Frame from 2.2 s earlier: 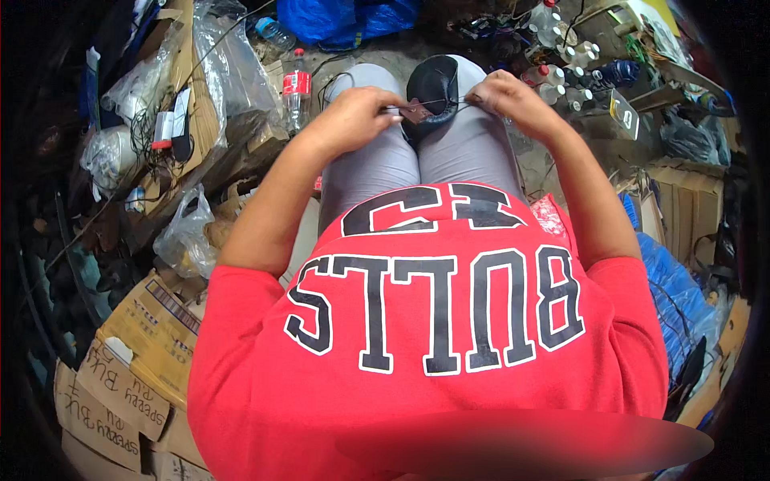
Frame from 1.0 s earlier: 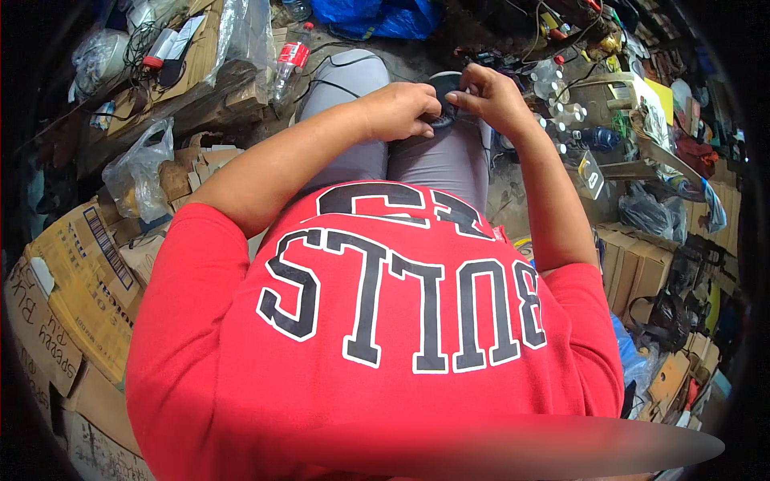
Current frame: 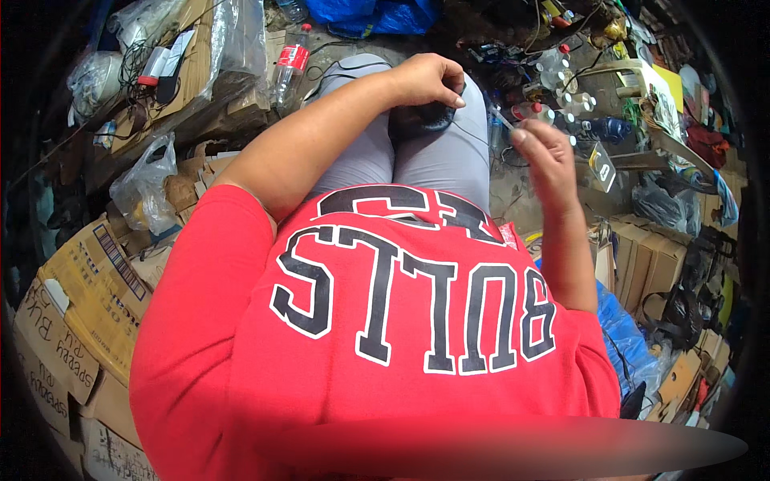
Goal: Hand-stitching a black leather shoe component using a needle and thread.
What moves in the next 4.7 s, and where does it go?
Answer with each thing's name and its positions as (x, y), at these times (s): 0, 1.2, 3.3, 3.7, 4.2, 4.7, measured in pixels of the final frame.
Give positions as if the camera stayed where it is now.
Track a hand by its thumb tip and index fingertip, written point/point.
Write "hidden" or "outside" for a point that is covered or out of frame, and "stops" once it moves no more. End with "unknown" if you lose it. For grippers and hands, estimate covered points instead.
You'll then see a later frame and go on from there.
black stitching thread: (463, 130) (469, 139) (386, 91) (426, 105) (439, 115) (440, 115)
steel sewing needle: (503, 119) (458, 114) (443, 111) stops
steel sewing needle: hidden hidden hidden (420, 102) (434, 109) (436, 111)
left hand: (460, 107)/(453, 95) (448, 106)/(460, 100) (284, 68)/(290, 63) (398, 102)/(408, 97) (416, 112)/(430, 104) (418, 115)/(430, 107)
right hand: (506, 132)/(517, 152) (475, 122)/(465, 113) (457, 143)/(451, 122) (463, 141)/(454, 123) (480, 127)/(457, 116) (475, 126)/(457, 116)

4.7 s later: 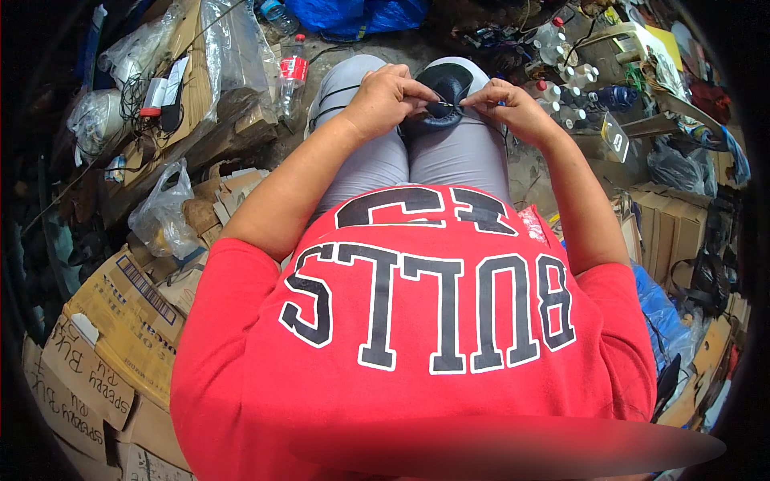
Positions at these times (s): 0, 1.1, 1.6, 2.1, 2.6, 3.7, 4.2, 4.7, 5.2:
black stitching thread: (446, 106) (456, 105) (466, 113) (477, 114) (455, 110) (449, 104) (463, 105) stops
steel sewing needle: (452, 105) (445, 100) (432, 103) hidden hidden hidden hidden hidden hidden
steel sewing needle: (442, 102) (459, 100) (477, 105) (502, 78) hidden hidden hidden hidden hidden
left hand: (424, 109)/(435, 99) (438, 104)/(436, 95) (416, 104)/(416, 100) (436, 99)/(439, 95) (406, 104)/(406, 101) (79, 154)/(72, 156) (379, 105)/(373, 101) (331, 78)/(326, 53) (447, 102)/(445, 87)
right hand: (483, 112)/(463, 104) (464, 109)/(460, 100) (480, 107)/(483, 107) (505, 77)/(506, 72) (479, 108)/(479, 106) (668, 204)/(672, 202) (480, 129)/(480, 129) (537, 110)/(524, 90) (478, 101)/(471, 95)

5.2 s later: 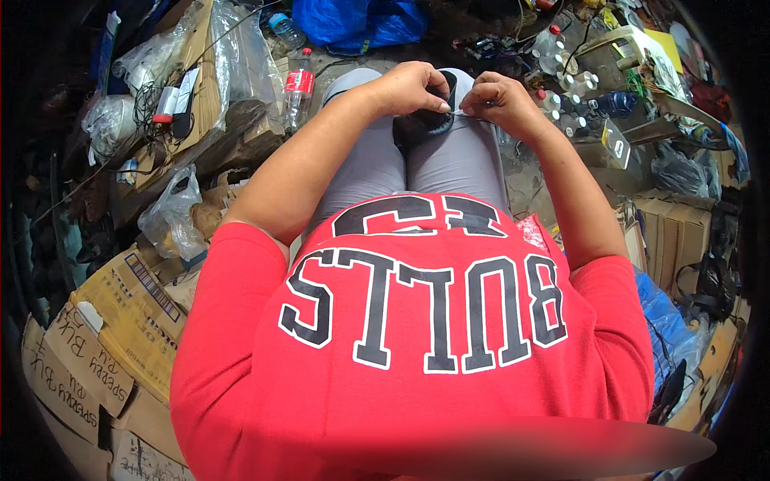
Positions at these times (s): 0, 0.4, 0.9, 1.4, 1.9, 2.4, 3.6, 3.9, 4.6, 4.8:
black stitching thread: (460, 115) (456, 120) (442, 112) (449, 116) (465, 106) (456, 111) (466, 136) (476, 136) stops
steel sewing needle: hidden hidden hidden hidden hidden hidden (477, 136) (475, 113) (462, 118) (464, 117)
left hand: (444, 113)/(441, 98) (442, 118)/(452, 110) (437, 114)/(451, 99) (431, 109)/(422, 87) (350, 37)/(375, 54) (322, 59)/(328, 65) (463, 113)/(456, 100) (451, 108)/(457, 100) (449, 111)/(464, 104) (448, 114)/(465, 106)
right hand: (473, 111)/(466, 105) (468, 128)/(462, 118) (463, 117)/(459, 117) (466, 119)/(461, 112) (531, 67)/(513, 72) (534, 130)/(529, 110) (487, 139)/(498, 151) (496, 128)/(488, 120) (485, 124)/(470, 116) (482, 126)/(469, 119)

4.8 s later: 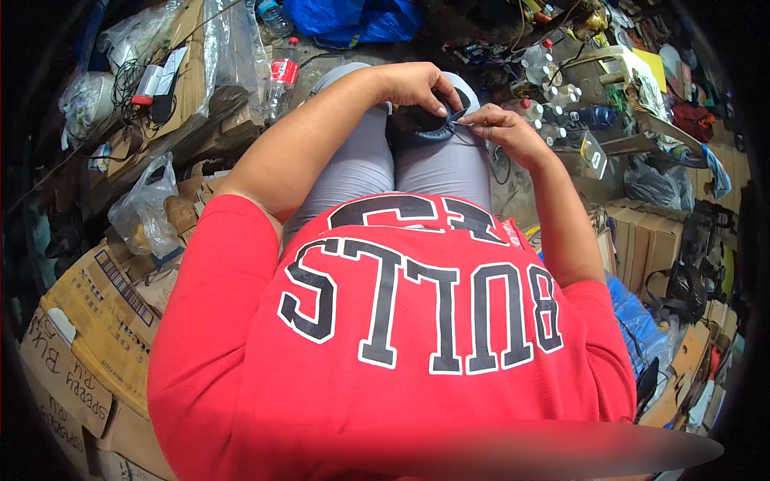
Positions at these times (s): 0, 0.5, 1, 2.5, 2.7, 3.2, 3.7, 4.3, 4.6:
black stitching thread: (469, 137) (460, 137) (425, 120) (441, 124) (441, 125) (445, 126) (339, 101) (462, 137) (462, 134)
steel sewing needle: hidden hidden (427, 120) (433, 118) (434, 119) (431, 117) (448, 122) (470, 107) (482, 99)
steel sewing needle: (456, 121) (442, 118) (442, 119) (448, 122) (448, 123) (448, 120) (438, 120) (435, 117) hidden
left hand: (442, 118)/(458, 110) (411, 91)/(434, 85) (411, 125)/(417, 118) (414, 117)/(425, 111) (413, 119)/(426, 112) (418, 122)/(429, 113) (433, 124)/(434, 115) (423, 113)/(425, 109) (427, 116)/(428, 110)
right hand: (474, 132)/(461, 124) (461, 136)/(455, 122) (462, 145)/(453, 127) (475, 134)/(455, 122) (471, 134)/(454, 122) (464, 134)/(453, 120) (451, 125)/(451, 121) (488, 132)/(488, 131) (493, 104)/(497, 97)

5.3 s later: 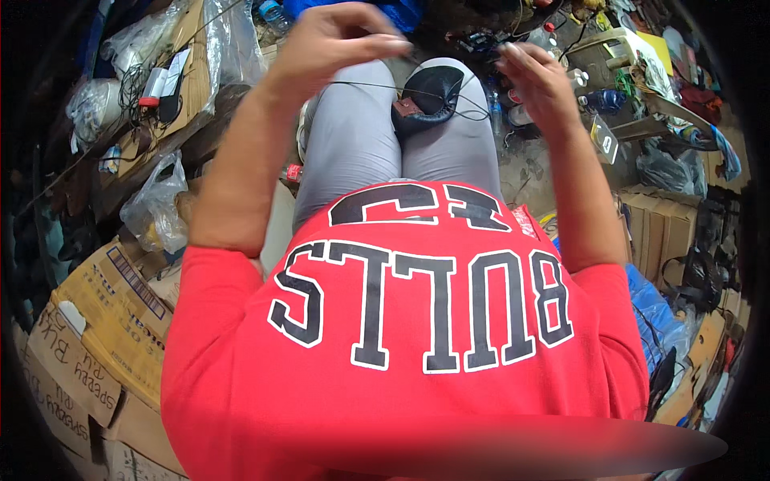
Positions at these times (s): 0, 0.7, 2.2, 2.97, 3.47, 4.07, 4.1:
black stitching thread: (449, 106) (445, 106) (458, 106) (449, 107) (455, 108) (473, 113) (473, 116)
left hand: (394, 48)/(394, 53) (90, 127)/(82, 123) (449, 103)/(448, 94) (432, 109)/(446, 100) (370, 107)/(364, 96) (330, 24)/(332, 49) (322, 24)/(329, 46)
right hand: (515, 54)/(504, 57) (640, 187)/(643, 174) (470, 109)/(466, 100) (466, 104)/(463, 106) (469, 118)/(472, 108) (526, 101)/(521, 123) (526, 105)/(515, 122)

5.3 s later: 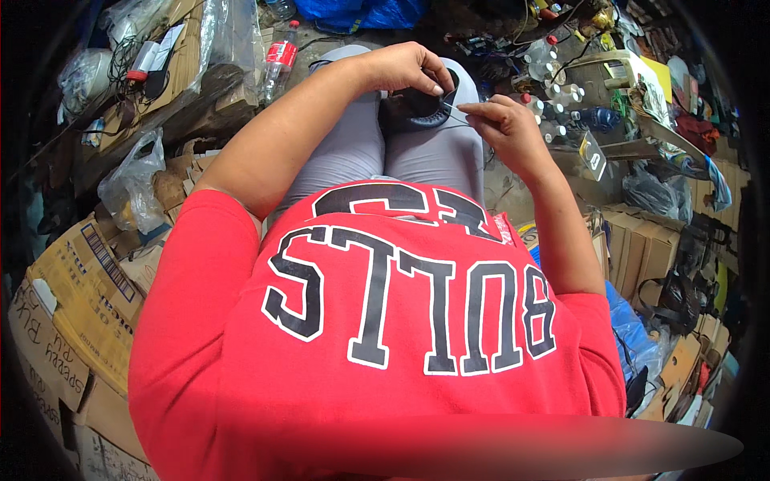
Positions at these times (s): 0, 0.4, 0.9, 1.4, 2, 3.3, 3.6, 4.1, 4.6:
black stitching thread: (458, 125) (459, 125) (464, 121) (409, 92) (435, 106) (440, 107) (346, 58) (451, 113) (456, 119)
steel sewing needle: (454, 106) (454, 107) (453, 107) (440, 104) (441, 105) (449, 103) (438, 105) (428, 101) hidden
steel sewing needle: hidden hidden hidden hidden (429, 102) (430, 101) (450, 106) (467, 108) hidden
left hand: (440, 96)/(450, 91) (436, 98)/(451, 93) (437, 101)/(452, 94) (387, 85)/(422, 75) (408, 105)/(424, 95) (414, 105)/(424, 93) (431, 108)/(433, 99) (417, 99)/(415, 97) (423, 98)/(425, 94)
right hand: (474, 121)/(465, 109) (471, 116)/(464, 107) (467, 113)/(457, 106) (458, 127)/(450, 112) (466, 118)/(450, 106) (458, 117)/(450, 101) (450, 110)/(448, 102) (464, 114)/(466, 113) (486, 93)/(490, 88)

